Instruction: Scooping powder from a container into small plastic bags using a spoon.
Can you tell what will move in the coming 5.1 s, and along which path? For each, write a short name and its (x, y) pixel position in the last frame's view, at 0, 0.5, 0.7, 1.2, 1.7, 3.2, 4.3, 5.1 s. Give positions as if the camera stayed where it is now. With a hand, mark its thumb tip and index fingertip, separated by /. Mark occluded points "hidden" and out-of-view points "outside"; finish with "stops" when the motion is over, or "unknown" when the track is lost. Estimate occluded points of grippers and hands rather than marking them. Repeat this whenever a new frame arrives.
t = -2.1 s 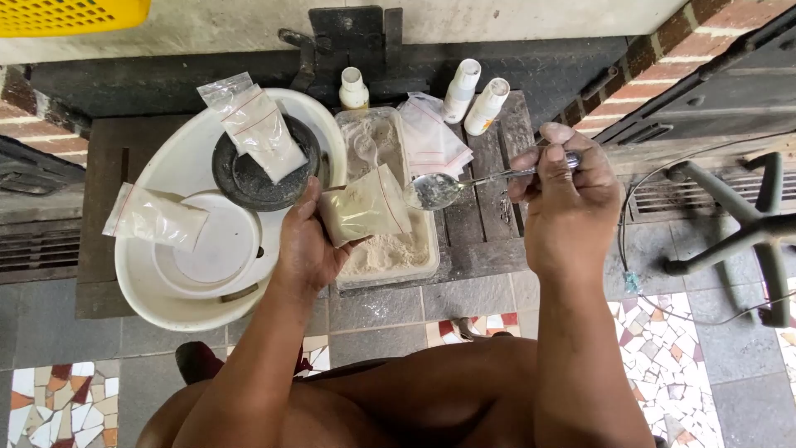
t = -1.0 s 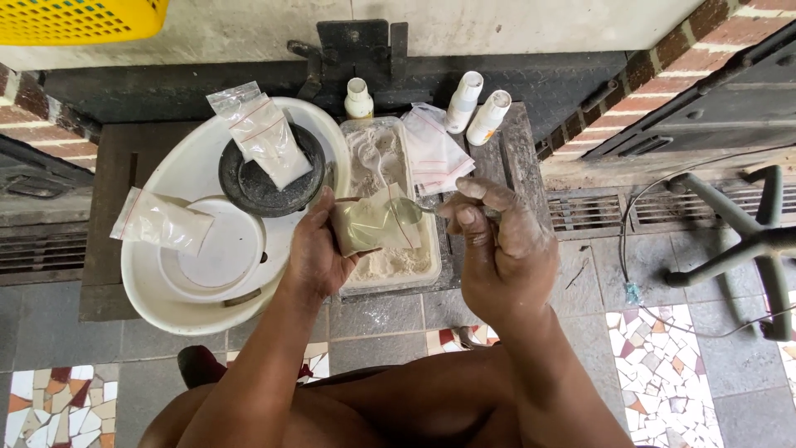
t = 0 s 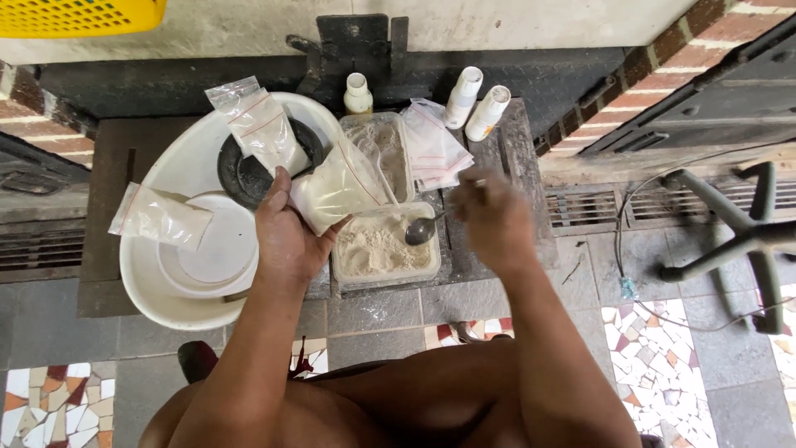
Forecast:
metal spoon: (443, 215) (435, 224) (457, 206) (492, 188) (480, 194) (474, 193) (460, 202) (432, 215)
small zip bag of powder: (341, 189) (354, 197) (354, 199) (370, 213) (373, 219) (381, 218) stops
left hand: (275, 169)/(317, 174) (291, 171)/(338, 179) (292, 172)/(338, 181) (314, 184)/(354, 195) (324, 186)/(359, 200) (326, 181)/(365, 195) stops
right hand: (468, 184)/(460, 181) (445, 200)/(436, 196) (487, 178)/(473, 172) (560, 157)/(551, 144) (541, 160)/(531, 146) (523, 168)/(517, 156) (499, 180)/(494, 164) (463, 209)/(454, 192)

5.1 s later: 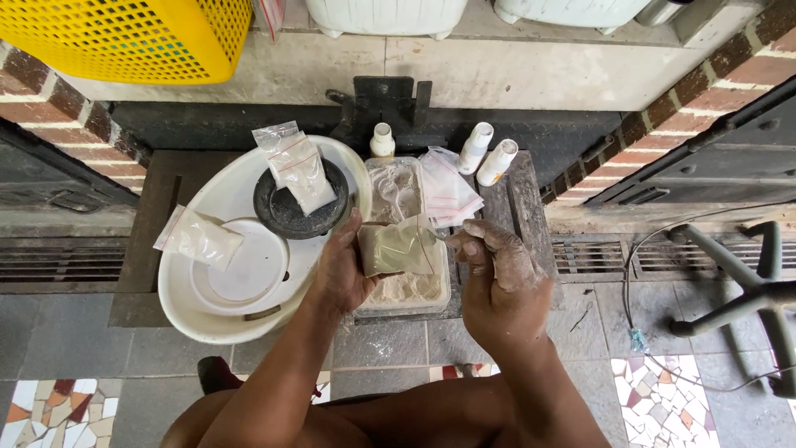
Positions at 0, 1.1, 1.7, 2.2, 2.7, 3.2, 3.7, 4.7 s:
metal spoon: (449, 241) (454, 240) (462, 238) (473, 227) (445, 255) (434, 255) (461, 258) (437, 266)
small zip bag of powder: (398, 248) (399, 243) (397, 246) (374, 238) (336, 250) (342, 264) (351, 267) (362, 272)
left hand: (351, 210)/(386, 225) (353, 207)/(383, 226) (352, 209)/(381, 227) (324, 214)/(360, 226) (288, 259)/(314, 253) (288, 263)/(320, 255) (305, 263)/(320, 260) (322, 260)/(337, 259)
right hand: (476, 237)/(469, 223) (487, 245)/(481, 241) (506, 238)/(498, 235) (529, 215)/(517, 212) (479, 249)/(463, 254) (464, 250)/(451, 248) (515, 253)/(497, 249) (487, 257)/(469, 256)

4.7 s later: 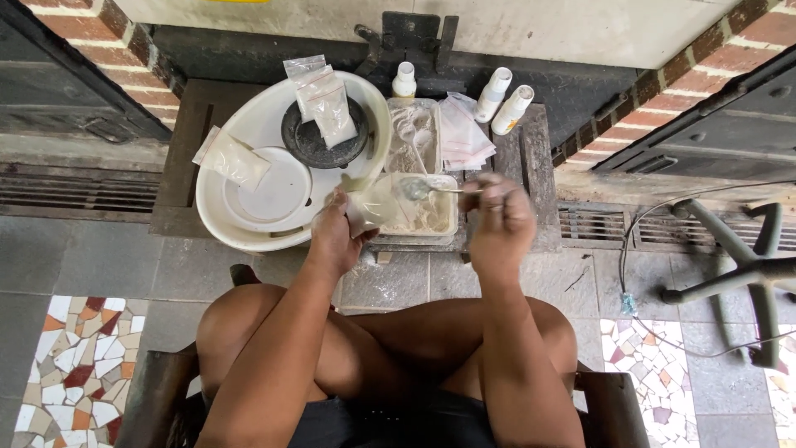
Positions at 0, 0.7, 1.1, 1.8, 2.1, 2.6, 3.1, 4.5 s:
metal spoon: (448, 190) (446, 199) (456, 200) (459, 191) (446, 188) (430, 190) (446, 178) (414, 197)
small zip bag of powder: (376, 205) (366, 200) (368, 201) (380, 207) (383, 205) (381, 207) (348, 184) (366, 204)
left hand: (340, 190)/(353, 192) (323, 186)/(343, 193) (323, 186)/(345, 194) (339, 193)/(349, 194) (344, 194)/(356, 194) (341, 190)/(363, 191) (305, 180)/(335, 176) (321, 203)/(342, 196)
right hand: (494, 184)/(478, 182) (480, 184)/(465, 187) (491, 187)/(477, 191) (506, 177)/(494, 171) (482, 174)/(472, 173) (460, 185)/(448, 181) (497, 174)/(485, 172) (442, 183)/(433, 182)

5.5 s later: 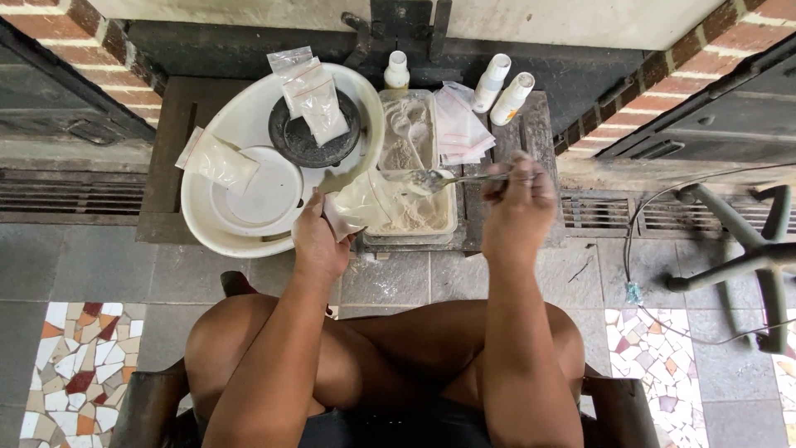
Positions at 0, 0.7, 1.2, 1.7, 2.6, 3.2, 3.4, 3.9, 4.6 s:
metal spoon: (468, 179) (449, 184) (424, 194) (450, 183) (432, 204) (463, 185) (472, 181) (451, 183) (461, 174)
left hand: (313, 188)/(333, 188) (324, 189)/(348, 190) (327, 193)/(352, 195) (310, 187)/(338, 186) (313, 188)/(339, 188) (315, 188)/(341, 191) (318, 189)/(344, 190) (326, 189)/(350, 192) (312, 186)/(341, 184)
right hand: (528, 161)/(511, 155) (499, 164)/(483, 159) (454, 190)/(444, 177) (491, 170)/(474, 174) (457, 180)/(450, 184) (512, 165)/(502, 164) (526, 161)/(515, 156) (495, 161)/(485, 153) (512, 160)/(495, 161)

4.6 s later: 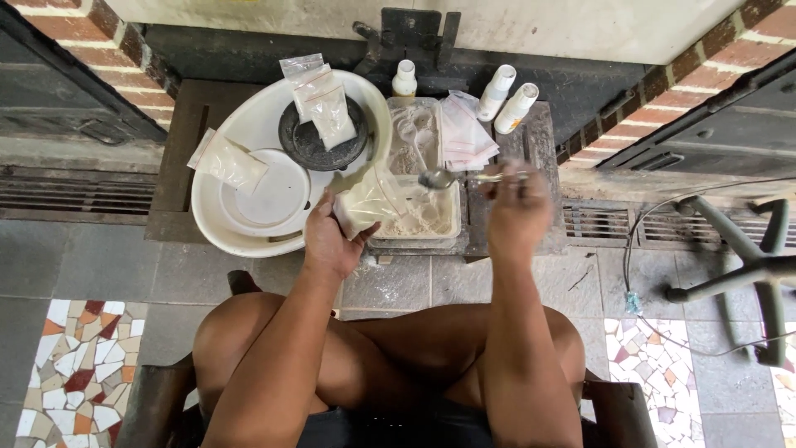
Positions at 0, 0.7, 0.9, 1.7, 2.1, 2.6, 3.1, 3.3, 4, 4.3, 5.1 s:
metal spoon: (469, 178) (465, 197) (464, 203) hidden hidden hidden hidden hidden (452, 207) (440, 198) (458, 196)
small zip bag of powder: (368, 202) (372, 203) (371, 203) (397, 206) (396, 209) (396, 203) (401, 207) (401, 200) (380, 190) (383, 191) (420, 210)
left hand: (323, 187)/(351, 187) (324, 186)/(353, 185) (326, 188)/(353, 185) (373, 208)/(384, 220) (374, 197)/(400, 205) (374, 202)/(391, 215) (375, 201)/(404, 204) (366, 196)/(393, 196) (337, 192)/(359, 188) (341, 190)/(363, 187) (389, 218)/(404, 210)
right hand: (519, 166)/(503, 166) (407, 198)/(411, 184) (390, 212)/(403, 198) (420, 197)/(424, 199) (406, 209)/(411, 207) (410, 197)/(419, 206) (416, 200)/(420, 203) (420, 196)/(428, 202) (464, 200)/(470, 202) (464, 186)/(456, 188) (464, 187)/(459, 188)

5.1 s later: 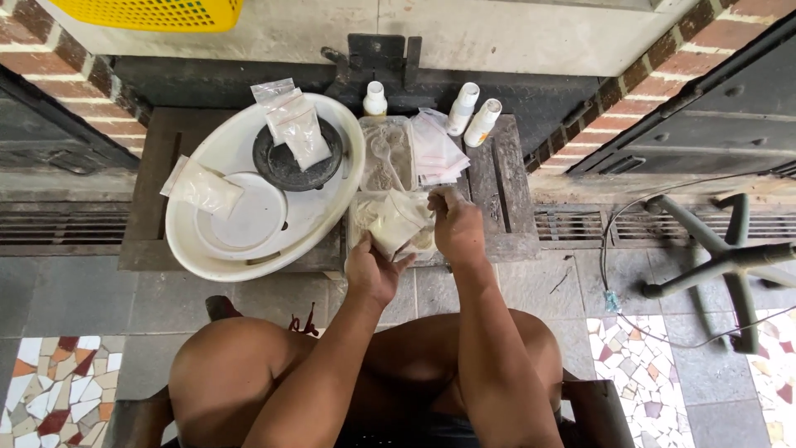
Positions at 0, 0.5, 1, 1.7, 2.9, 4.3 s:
metal spoon: (430, 208) (438, 219) (444, 213) (460, 204) (427, 205) (427, 217)
small zip bag of powder: (396, 223) (395, 227) (388, 229) (380, 225) (378, 225) (370, 234)
left hand: (365, 233)/(380, 224) (364, 237)/(380, 229) (353, 237)/(368, 229) (341, 222)/(354, 224) (342, 219)/(359, 217) (332, 236)/(346, 236)
right hand: (435, 199)/(431, 200) (456, 196)/(444, 199) (469, 197)/(454, 197) (509, 183)/(498, 183) (455, 191)/(446, 199) (453, 202)/(443, 206)

